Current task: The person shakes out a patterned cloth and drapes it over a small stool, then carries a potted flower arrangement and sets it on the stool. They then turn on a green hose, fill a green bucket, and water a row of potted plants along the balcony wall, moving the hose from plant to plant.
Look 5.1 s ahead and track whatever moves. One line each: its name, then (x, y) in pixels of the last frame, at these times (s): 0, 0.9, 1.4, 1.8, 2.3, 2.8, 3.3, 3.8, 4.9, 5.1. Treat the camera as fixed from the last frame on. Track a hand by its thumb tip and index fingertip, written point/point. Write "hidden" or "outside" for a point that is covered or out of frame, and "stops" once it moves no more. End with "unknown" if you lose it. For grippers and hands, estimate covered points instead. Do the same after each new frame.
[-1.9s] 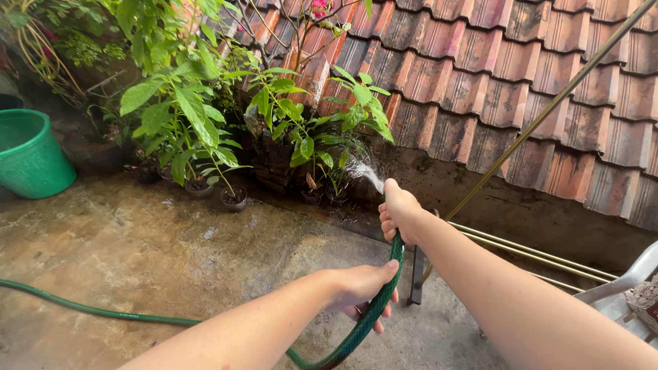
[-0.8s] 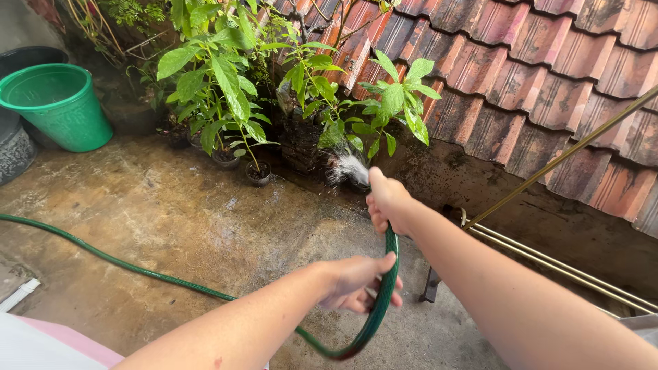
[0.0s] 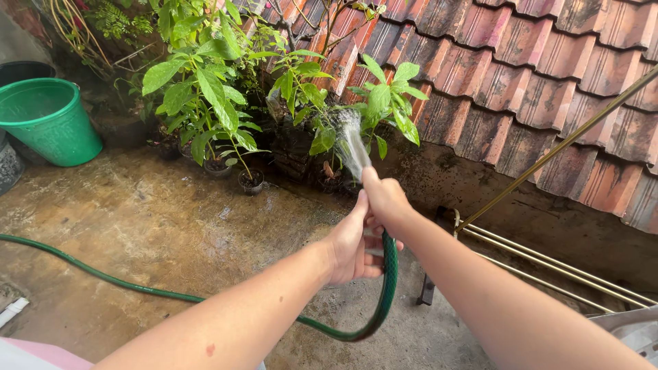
green garden hose: (388, 294) (380, 283) (376, 283) (375, 281) (356, 269) (360, 293) (357, 302) (341, 279) (330, 252) (323, 250)
left hand: (361, 189)/(384, 229) (340, 183)/(377, 216) (335, 182)/(371, 217) (334, 179)/(370, 213) (291, 175)/(336, 202) (288, 213)/(327, 244) (285, 221)/(326, 254) (266, 196)/(312, 225) (244, 153)/(303, 178) (227, 156)/(291, 178)
right hand: (368, 173)/(368, 206) (347, 170)/(351, 206) (345, 170)/(348, 205) (342, 166)/(345, 202) (298, 159)/(311, 196) (295, 203)/(308, 233) (293, 215)/(304, 243) (271, 181)/(289, 214) (257, 139)/(274, 173) (240, 143)/(260, 176)

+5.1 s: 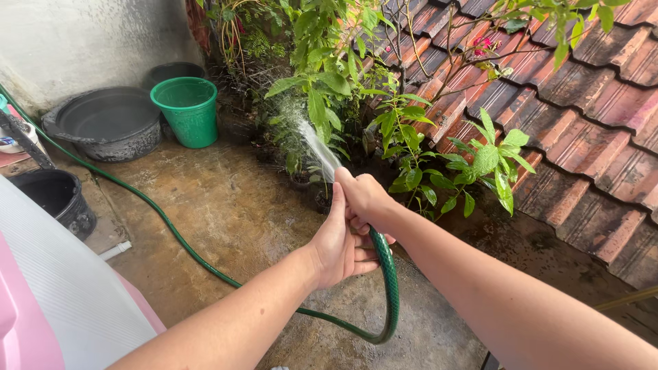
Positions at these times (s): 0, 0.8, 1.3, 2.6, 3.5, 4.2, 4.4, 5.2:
green garden hose: (392, 296) (330, 240) (314, 186) (173, 118) (200, 81) (173, 57) (164, 52) (162, 48)
left hand: (331, 183)/(378, 217) (287, 146)/(319, 174) (305, 136)/(314, 159) (179, 52)/(188, 80) (199, 26)/(211, 52) (172, 1)/(184, 27) outside/(178, 24) outside/(175, 17)
right hand: (341, 173)/(349, 207) (295, 127)/(299, 158) (285, 78)/(289, 96) (194, 9)/(188, 24) outside outside outside outside

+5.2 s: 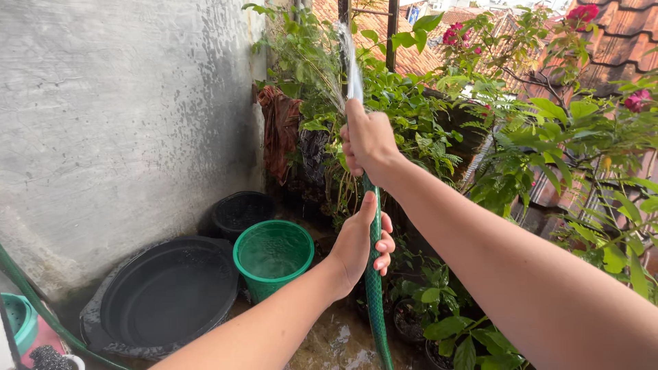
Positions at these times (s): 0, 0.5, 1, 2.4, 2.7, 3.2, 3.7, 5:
green garden hose: (374, 298) (391, 304) (401, 343) outside outside outside outside outside
left hand: (367, 189)/(386, 230) (384, 183)/(403, 225) (398, 227)/(418, 272) (397, 285)/(405, 333) (389, 282)/(399, 330) (368, 310)/(383, 359) (327, 286)/(345, 325) (371, 314)/(380, 367)
right hand: (351, 106)/(352, 135) (367, 95)/(365, 127) (379, 149)/(378, 177) (391, 232)/(390, 256) (385, 230)/(382, 254) (353, 258)/(356, 284) (310, 237)/(314, 262) (360, 266)/(361, 288)

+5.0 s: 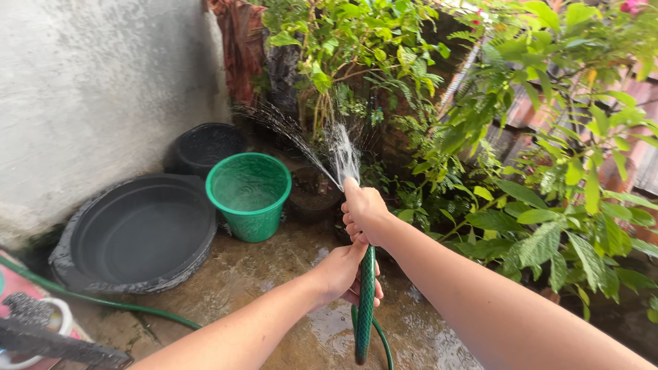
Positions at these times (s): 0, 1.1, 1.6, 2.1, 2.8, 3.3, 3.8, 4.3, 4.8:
green garden hose: (365, 308) (475, 365) (480, 354) (478, 338) (450, 350) (455, 349) (461, 347) (468, 339) outside
left hand: (363, 229)/(374, 273) (462, 300)/(475, 336) (452, 291)/(469, 316) (455, 273)/(471, 303) (404, 251)/(448, 292) (402, 257)/(446, 299) (407, 259)/(452, 292) (432, 243)/(474, 287) (478, 280)/(526, 331)
right hand: (347, 187)/(350, 208) (411, 255)/(427, 277) (402, 256)/(419, 275) (409, 230)/(422, 252) (395, 236)/(395, 260) (395, 240)/(397, 268) (399, 242)/(397, 268) (428, 223)/(420, 251) (467, 263)/(462, 294)

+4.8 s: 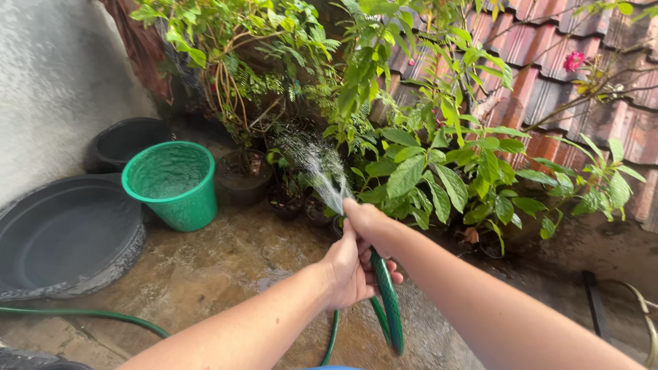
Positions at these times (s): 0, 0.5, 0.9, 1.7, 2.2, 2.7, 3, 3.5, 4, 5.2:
green garden hose: (390, 300) (402, 325) (406, 320) (428, 268) (414, 254) (415, 288) (417, 296) (417, 281) (418, 298) (419, 250)
left hand: (346, 214)/(387, 251) (348, 240)/(391, 268) (347, 235)/(388, 264) (388, 177)/(434, 211) (388, 176)/(426, 204) (427, 227)/(431, 264) (429, 218)/(432, 263) (423, 201)/(429, 246) (425, 222)/(431, 269) (416, 158)/(428, 198)
right hand: (349, 204)/(350, 234) (346, 230)/(349, 254) (343, 225)/(347, 251) (394, 152)/(395, 188) (418, 130)/(401, 163) (419, 128)/(417, 155) (420, 128)/(420, 149) (404, 103)/(410, 131) (400, 134)/(404, 158) (394, 49)/(393, 86)

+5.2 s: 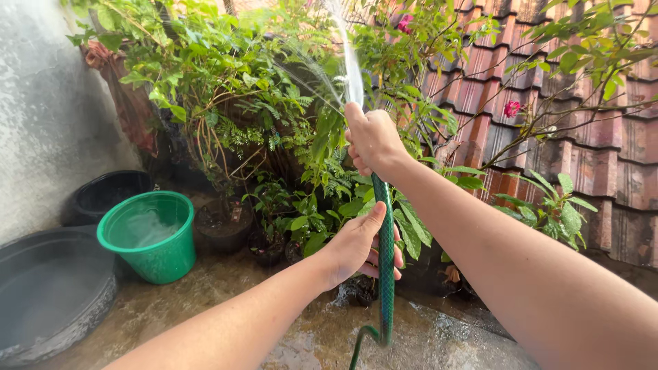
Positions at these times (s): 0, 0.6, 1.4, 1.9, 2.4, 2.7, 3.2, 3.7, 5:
green garden hose: (387, 288) (414, 314) (411, 321) (414, 330) (460, 369) outside outside outside outside
left hand: (378, 200)/(393, 237) (423, 223)/(431, 268) (426, 236)/(430, 284) (440, 253)/(437, 304) (511, 302)/(497, 354) (526, 364)/outside outside outside outside
right hand: (353, 109)/(355, 138) (409, 135)/(408, 164) (414, 157)/(412, 182) (448, 168)/(445, 193) (554, 198)/(535, 230) (542, 258)/(535, 287) (558, 264)/(544, 294) (568, 278)/(553, 303) (546, 311)/(542, 331)

